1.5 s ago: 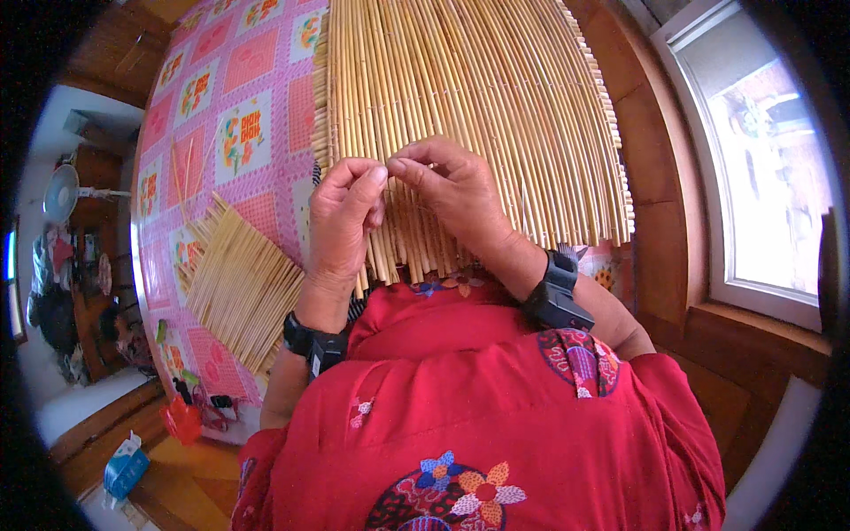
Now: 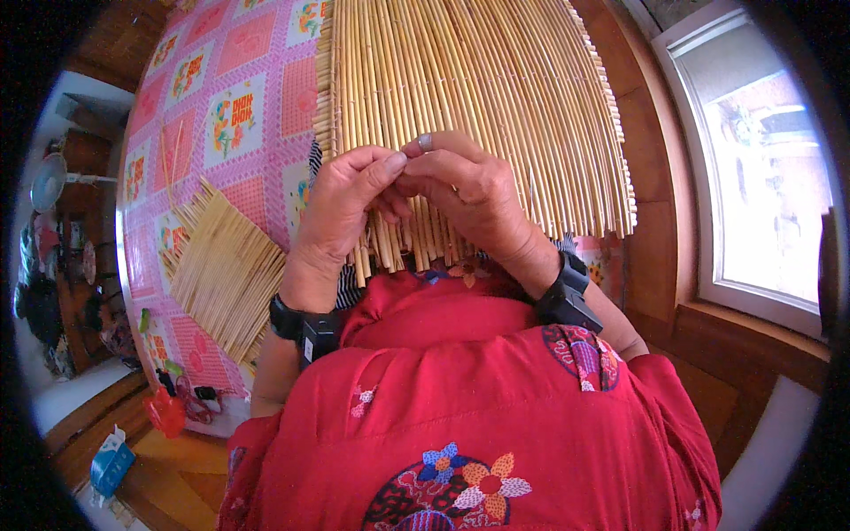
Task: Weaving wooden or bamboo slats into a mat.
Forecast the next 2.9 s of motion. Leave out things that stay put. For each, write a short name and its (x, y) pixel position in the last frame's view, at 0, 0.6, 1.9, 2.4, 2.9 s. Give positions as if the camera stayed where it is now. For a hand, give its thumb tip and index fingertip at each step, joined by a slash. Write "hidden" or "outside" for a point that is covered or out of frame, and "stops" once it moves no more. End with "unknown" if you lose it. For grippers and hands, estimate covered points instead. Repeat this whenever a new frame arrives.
thin beige binding thread: (402, 170) (406, 163) (408, 193) (407, 189) (411, 164)
left hand: (395, 158)/(406, 168) (391, 156)/(400, 163) (394, 163)/(396, 165) (388, 163)/(389, 162) (402, 174)/(402, 167)
right hand: (418, 180)/(414, 167) (420, 166)/(423, 157) (422, 145)/(418, 143) (418, 158)/(417, 161) (421, 153)/(417, 158)

